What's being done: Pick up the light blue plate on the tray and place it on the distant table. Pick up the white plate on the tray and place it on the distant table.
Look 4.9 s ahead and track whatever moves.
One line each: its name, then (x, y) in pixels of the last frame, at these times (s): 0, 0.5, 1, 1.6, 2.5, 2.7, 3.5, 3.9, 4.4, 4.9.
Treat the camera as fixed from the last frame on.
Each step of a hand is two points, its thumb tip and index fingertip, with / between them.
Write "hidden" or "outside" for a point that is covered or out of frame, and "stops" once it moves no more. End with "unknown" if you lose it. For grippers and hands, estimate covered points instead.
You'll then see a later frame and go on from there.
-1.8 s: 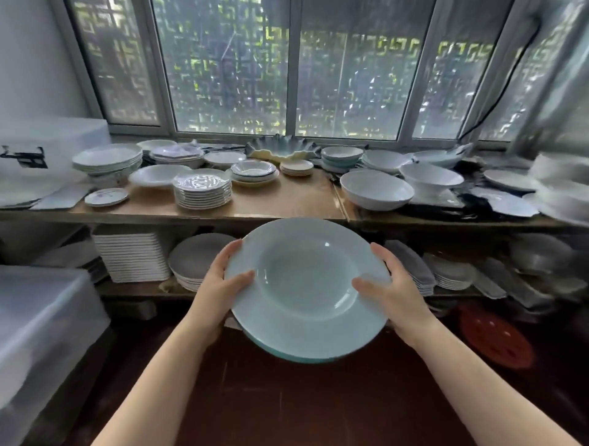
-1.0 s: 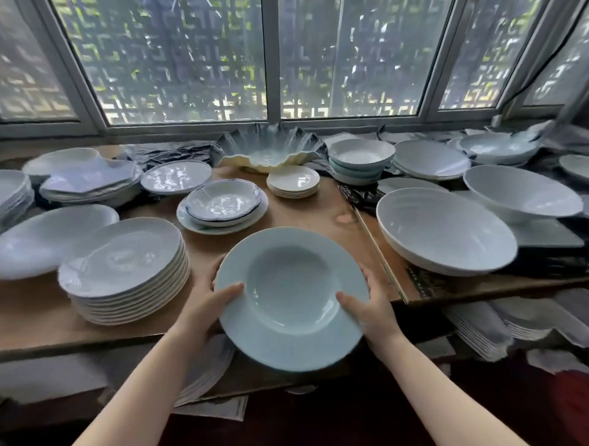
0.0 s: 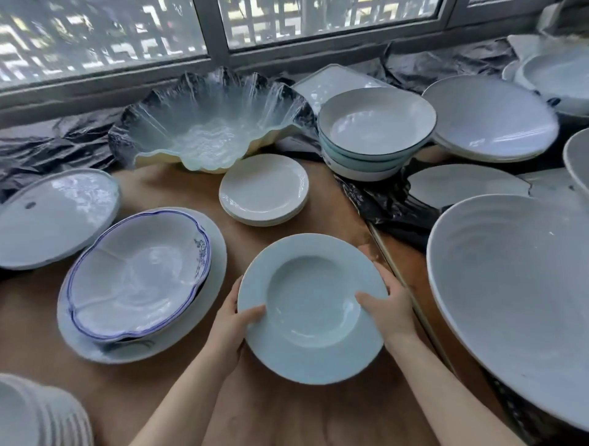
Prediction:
stack of light blue plates: (312, 307) (323, 286) (324, 276) (329, 279) (329, 279) (329, 279) hidden hidden hidden hidden
left hand: (269, 312)/(263, 273) (279, 290)/(276, 255) (275, 285)/(257, 256) (263, 294)/(245, 271) outside unknown
right hand: (356, 296)/(363, 263) (361, 274)/(374, 246) (362, 263)/(375, 236) (358, 266)/(385, 239) outside unknown

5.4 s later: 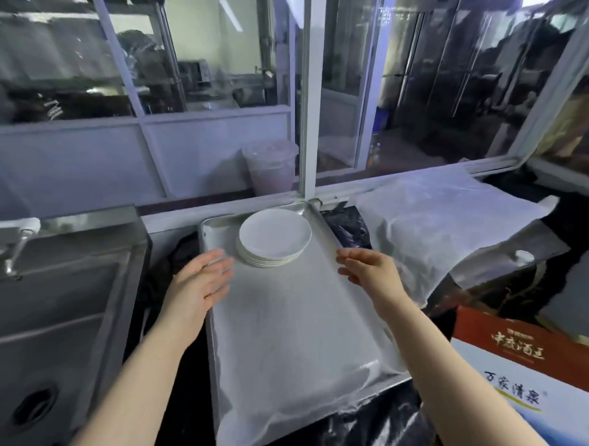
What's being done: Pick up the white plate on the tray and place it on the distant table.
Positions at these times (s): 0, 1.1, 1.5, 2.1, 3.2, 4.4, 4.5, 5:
small stack of white plates: (274, 234) (273, 241) (267, 239) (223, 243) hidden hidden hidden hidden
left hand: (219, 266)/(224, 250) (254, 245)/(245, 239) (245, 243)/(236, 236) (198, 247)/(176, 227) unknown
right hand: (346, 263)/(337, 254) (292, 222)/(295, 224) (284, 220)/(287, 205) (248, 226)/(238, 207) unknown

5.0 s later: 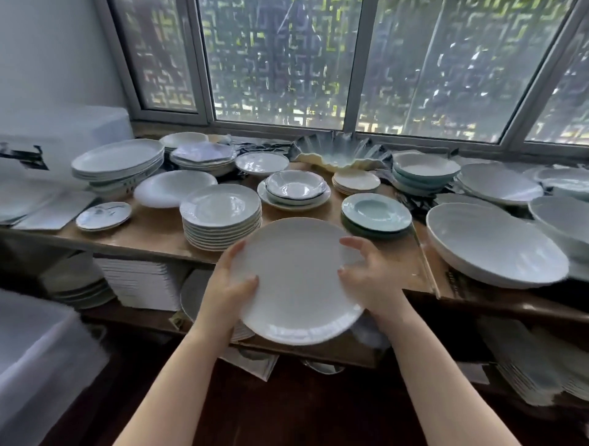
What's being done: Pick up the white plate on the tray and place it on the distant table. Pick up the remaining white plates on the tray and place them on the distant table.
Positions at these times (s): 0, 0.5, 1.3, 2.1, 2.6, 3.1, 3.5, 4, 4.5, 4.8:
small stack of white plates: (298, 280) (300, 240) (309, 245) (311, 243) (307, 220) (307, 220) hidden hidden hidden hidden
left hand: (257, 280)/(250, 242) (280, 235)/(277, 217) (291, 236)/(278, 223) (290, 234)/(287, 217) (326, 205)/(332, 187) (456, 281)/(488, 263) unknown
right hand: (340, 268)/(338, 240) (325, 241)/(328, 221) (330, 241)/(332, 237) (331, 238)/(336, 235) (363, 208)/(369, 201) (516, 341)/(525, 312) unknown

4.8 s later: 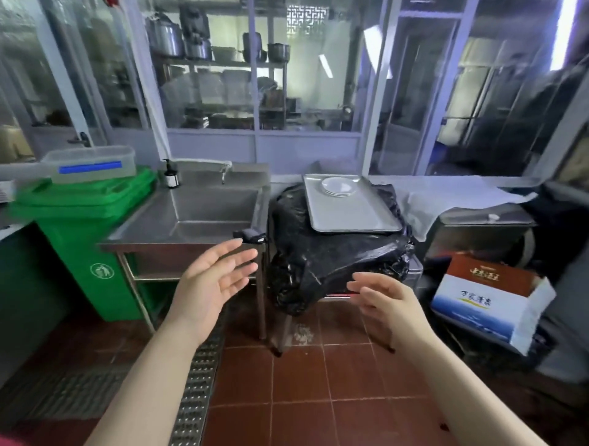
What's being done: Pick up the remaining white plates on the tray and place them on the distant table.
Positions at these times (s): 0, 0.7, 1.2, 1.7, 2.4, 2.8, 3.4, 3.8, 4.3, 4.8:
small stack of white plates: (338, 186) (338, 186) (338, 186) (338, 186) (340, 188) (342, 187) (335, 175) (342, 165) (434, 189) hidden
left hand: (233, 260)/(241, 242) (275, 182)/(277, 176) (297, 177)/(300, 173) (308, 180)/(309, 179) (328, 189)/(323, 187) (330, 188)/(325, 188) (319, 176)/(320, 163) (327, 165)/(329, 149) (420, 181)/(426, 158) outside
right hand: (361, 291)/(353, 278) (341, 192)/(339, 188) (355, 186)/(353, 184) (356, 191)/(355, 186) (349, 191)/(352, 184) (355, 189)/(356, 180) (351, 178)/(351, 167) (362, 170)/(365, 155) (458, 205)/(479, 180) unknown

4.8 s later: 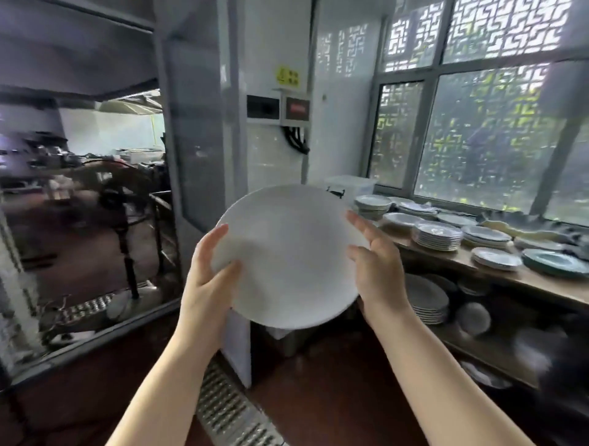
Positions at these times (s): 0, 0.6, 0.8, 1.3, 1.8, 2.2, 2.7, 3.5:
small stack of white plates: (289, 256) (404, 216) (431, 213) (472, 212) (492, 236) (501, 253) (499, 257) (496, 256)
left hand: (238, 266)/(232, 226) (379, 214)/(380, 195) (407, 209)/(408, 195) (453, 208)/(451, 197) (477, 230)/(477, 231) (484, 249)/(482, 246) (482, 250)/(483, 248) (480, 247)/(474, 244)
right hand: (347, 251)/(344, 209) (440, 223)/(438, 201) (465, 223)/(464, 202) (497, 220)/(498, 206) (512, 243)/(525, 236) (522, 257)/(527, 251) (518, 263)/(522, 258) (515, 254)/(522, 253)

